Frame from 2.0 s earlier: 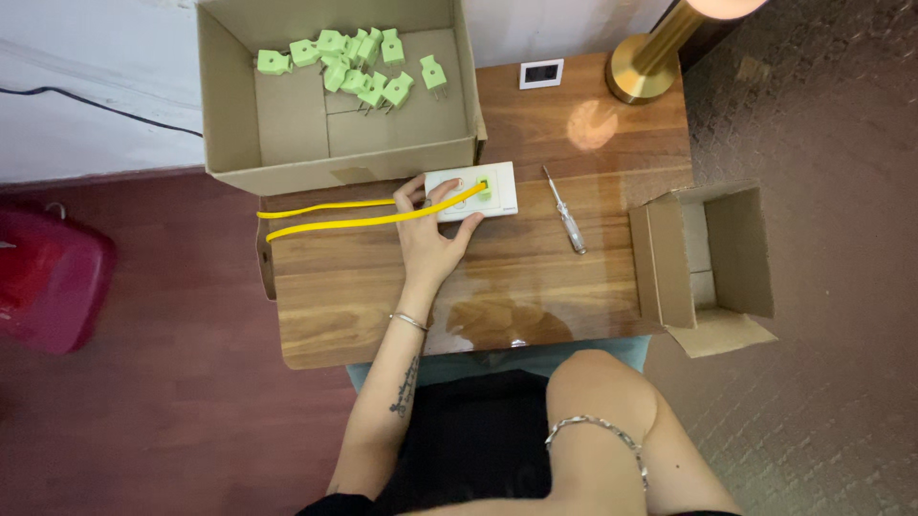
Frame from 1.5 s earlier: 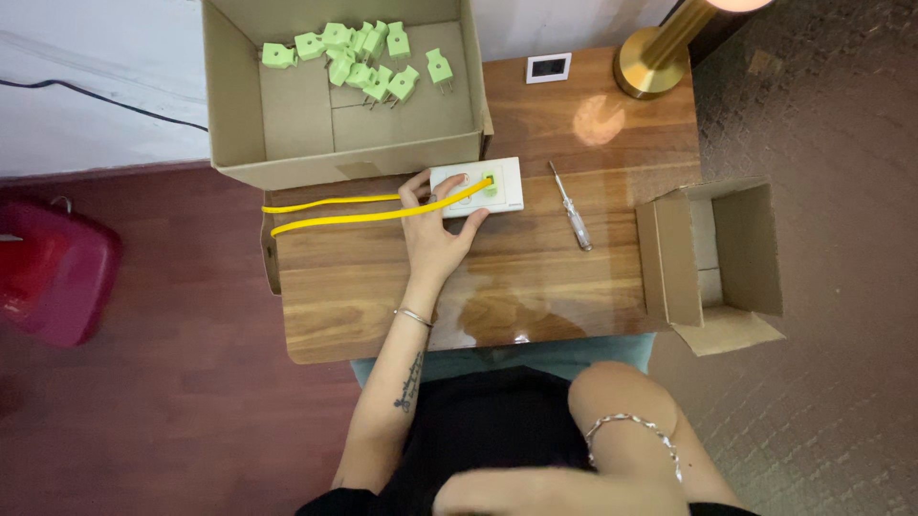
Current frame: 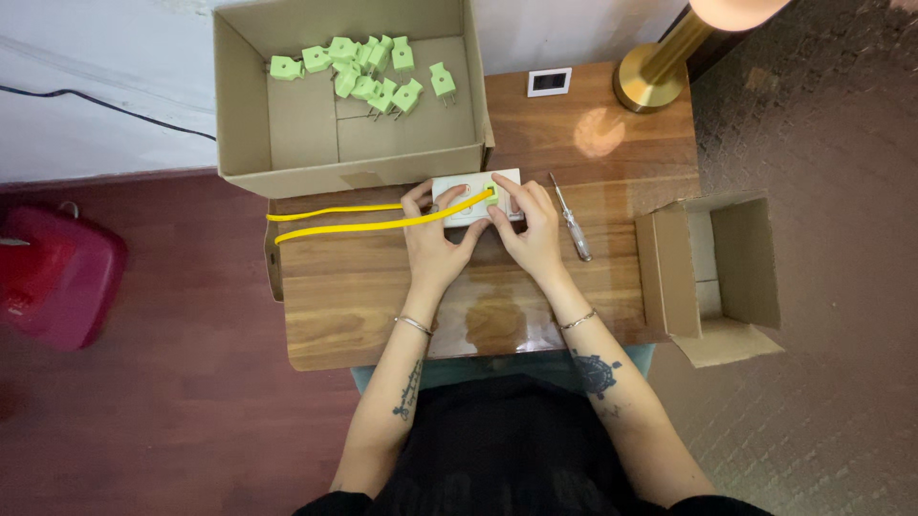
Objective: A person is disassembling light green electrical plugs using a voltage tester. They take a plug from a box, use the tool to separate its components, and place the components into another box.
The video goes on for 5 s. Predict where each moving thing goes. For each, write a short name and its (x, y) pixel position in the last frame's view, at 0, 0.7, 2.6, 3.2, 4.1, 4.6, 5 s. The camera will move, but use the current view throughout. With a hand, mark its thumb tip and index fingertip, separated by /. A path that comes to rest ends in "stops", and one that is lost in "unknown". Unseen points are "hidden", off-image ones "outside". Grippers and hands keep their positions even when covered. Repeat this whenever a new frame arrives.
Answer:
right hand: (490, 207)/(494, 179) (494, 204)/(494, 179) (585, 435)/(540, 446) (514, 195)/(499, 181) (492, 204)/(490, 174) stops

